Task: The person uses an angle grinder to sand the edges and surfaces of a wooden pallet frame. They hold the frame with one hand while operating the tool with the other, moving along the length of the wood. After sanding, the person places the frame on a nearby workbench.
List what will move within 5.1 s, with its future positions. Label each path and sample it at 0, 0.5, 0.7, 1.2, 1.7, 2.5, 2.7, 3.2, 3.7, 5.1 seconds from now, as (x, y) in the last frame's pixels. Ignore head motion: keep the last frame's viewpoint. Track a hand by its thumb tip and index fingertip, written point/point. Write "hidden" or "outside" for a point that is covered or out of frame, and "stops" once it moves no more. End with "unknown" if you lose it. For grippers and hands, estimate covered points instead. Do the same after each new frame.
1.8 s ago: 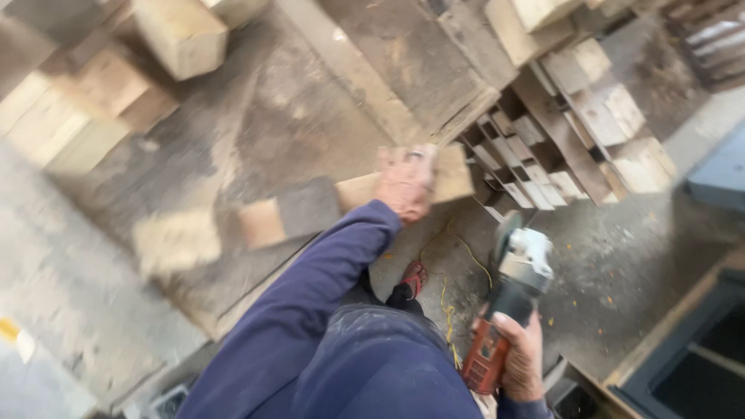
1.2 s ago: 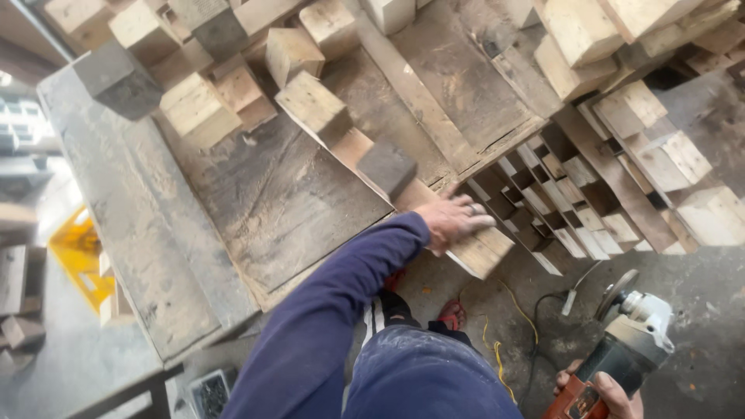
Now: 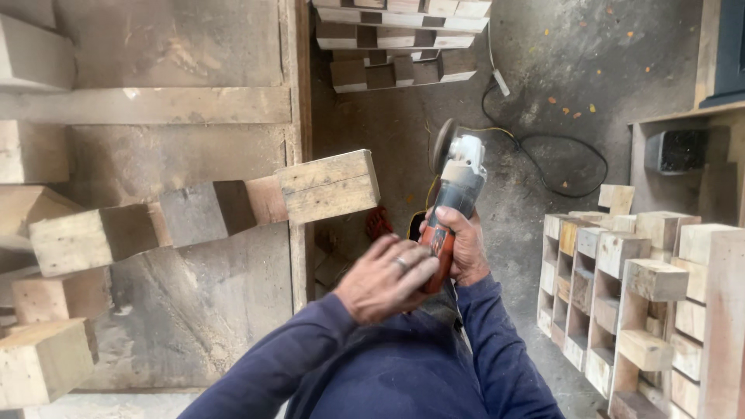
orange and grey angle grinder: (452, 204) (425, 248) (428, 242) (437, 224) (436, 217) (436, 212) (436, 211) (430, 203) (431, 216) (432, 236)
left hand: (424, 287)/(431, 251) (314, 140)/(311, 156) (312, 140)/(308, 160) (312, 137)/(312, 158) (312, 141)/(311, 162) (310, 139)/(309, 158) (309, 136)/(306, 154) (312, 146)/(308, 164) (311, 142)/(310, 161) (310, 137)/(310, 161)
right hand: (443, 211)/(439, 200) (419, 263)/(414, 240) (422, 254)/(417, 234) (428, 239)/(420, 216) (434, 233)/(420, 209) (429, 221)/(421, 205) (428, 214)/(419, 202) (427, 217)/(421, 211) (423, 217)/(418, 209) (426, 244)/(419, 226)

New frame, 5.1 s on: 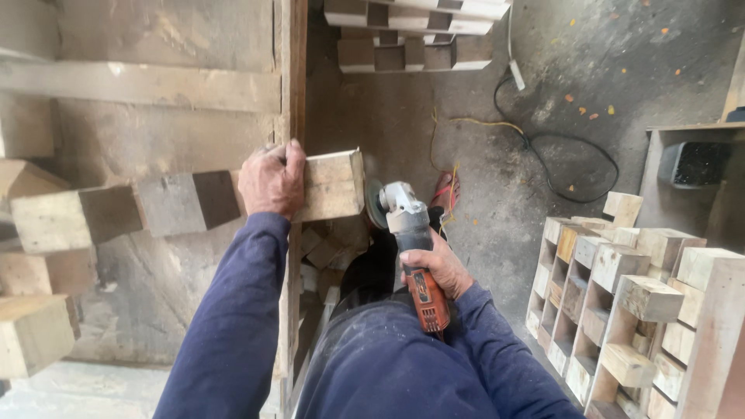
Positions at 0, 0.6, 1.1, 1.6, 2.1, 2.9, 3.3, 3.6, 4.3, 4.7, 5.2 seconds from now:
orange and grey angle grinder: (414, 247) (416, 234) (415, 259) (412, 262) (417, 251) (417, 233) (423, 224) (416, 215) (418, 193) (422, 201) (421, 209)
wooden pallet frame piece with three blocks: (183, 203) (185, 201) (185, 205) (184, 203) (185, 202) (187, 197) (188, 198) (188, 193) (186, 182) (185, 187) (187, 190)
right hand: (407, 256)/(404, 233) (406, 248)/(406, 230) (404, 271)/(401, 243) (401, 279)/(399, 252) (406, 265)/(405, 232) (411, 245)/(406, 226) (416, 231)/(408, 213) (409, 226)/(401, 201) (412, 211)/(405, 190) (416, 211)/(410, 195) (416, 224)/(408, 202)

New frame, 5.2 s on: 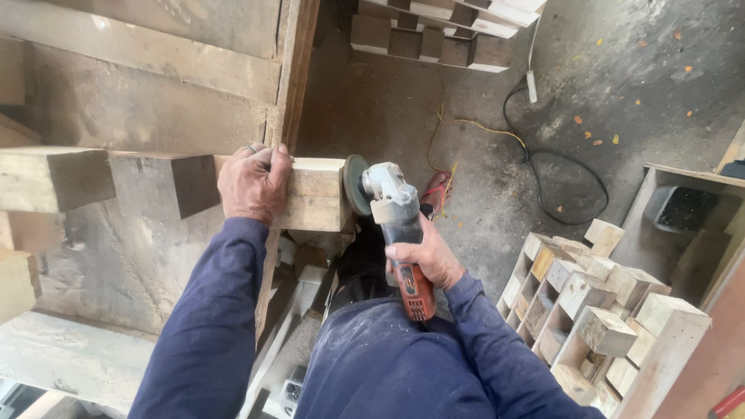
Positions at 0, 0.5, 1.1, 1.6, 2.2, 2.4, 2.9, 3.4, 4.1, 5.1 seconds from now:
orange and grey angle grinder: (400, 235) (400, 234) (402, 250) (402, 245) (394, 273) (395, 275) (391, 261) (403, 233) (430, 190) (389, 281)
wooden pallet frame piece with three blocks: (161, 184) (156, 182) (160, 187) (161, 190) (158, 191) (158, 192) (160, 195) (159, 190) (162, 191) (136, 195)
left hand: (281, 149)/(282, 167) (282, 144)/(282, 159) (282, 144)/(282, 163) (283, 145)/(281, 162) (282, 142)/(280, 163) (283, 142)/(279, 161) (282, 147)/(281, 167) (281, 143)/(282, 161) (282, 150)/(283, 166) (240, 201)/(214, 158)
right hand: (392, 252)/(390, 223) (389, 257)/(389, 224) (395, 263)/(392, 239) (393, 255)/(391, 235) (384, 282)/(384, 253) (383, 286)/(383, 258) (382, 278)/(382, 249) (395, 248)/(394, 222) (432, 199)/(413, 186) (381, 286)/(385, 272)

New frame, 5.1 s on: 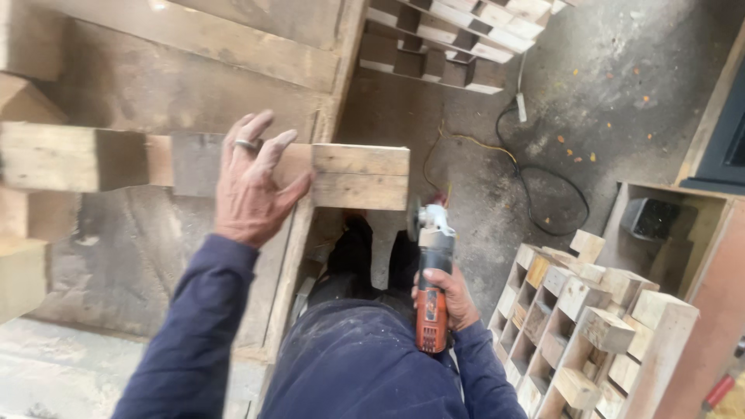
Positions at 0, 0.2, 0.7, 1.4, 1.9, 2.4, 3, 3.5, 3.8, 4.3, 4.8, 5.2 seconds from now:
orange and grey angle grinder: (434, 268) (436, 263) (452, 255) (500, 248) (476, 253) (430, 261) (432, 262) (441, 252) (446, 248) (446, 227) (447, 224) (445, 220)
wooden pallet frame piece with three blocks: (207, 164) (214, 165) (248, 164) (239, 185) (235, 146) (224, 144) (230, 145) stops
left hand: (307, 177)/(289, 132) (242, 213)/(240, 132) (282, 190)/(255, 130) (196, 144)/(157, 181) (367, 207)/(345, 105) (354, 219)/(364, 120) (374, 112)/(357, 135) stops
right hand: (429, 272)/(426, 261) (432, 267)/(423, 264) (449, 255)/(438, 257) (499, 250)/(485, 251) (474, 257)/(462, 247) (425, 268)/(416, 254) (426, 272)/(419, 253) (434, 263)/(427, 242) (439, 258)/(429, 233) (440, 238)/(434, 219) (440, 231)/(432, 218) (439, 226)/(430, 217)

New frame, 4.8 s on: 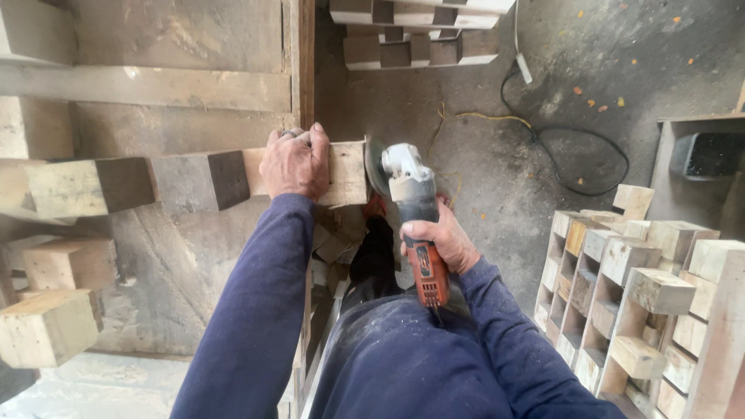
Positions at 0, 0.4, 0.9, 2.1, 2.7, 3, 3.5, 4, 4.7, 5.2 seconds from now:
orange and grey angle grinder: (418, 215) (416, 211) (420, 211) (418, 217) (422, 226) (419, 209) (419, 215) (420, 242) (414, 251) (419, 248)
right hand: (408, 224)/(407, 211) (407, 219)/(406, 210) (411, 215)/(408, 208) (408, 226)/(406, 213) (411, 239)/(411, 216) (408, 220)/(409, 199) (409, 227)/(407, 206) (411, 256)/(408, 230) (403, 261)/(406, 238) (409, 256)/(410, 233)

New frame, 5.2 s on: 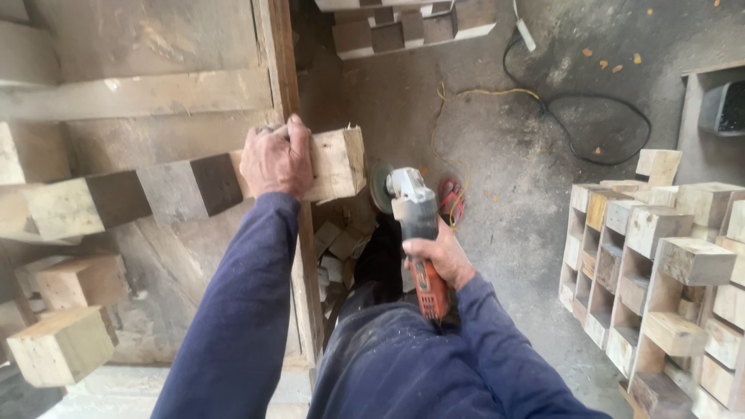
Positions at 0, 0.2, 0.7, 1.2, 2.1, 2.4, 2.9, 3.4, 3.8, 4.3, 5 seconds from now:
orange and grey angle grinder: (418, 233) (413, 226) (416, 225) (427, 220) (428, 219) (427, 213) (420, 213) (422, 209) (423, 202) (421, 199) (417, 228)
right hand: (407, 243)/(409, 218) (403, 245)/(403, 214) (405, 234)/(407, 216) (417, 230)/(414, 211) (418, 234)/(413, 208) (416, 230)/(414, 202) (409, 235)/(407, 205) (408, 224)/(408, 193) (411, 217)/(408, 185) (409, 221)/(405, 191) (408, 248)/(409, 224)

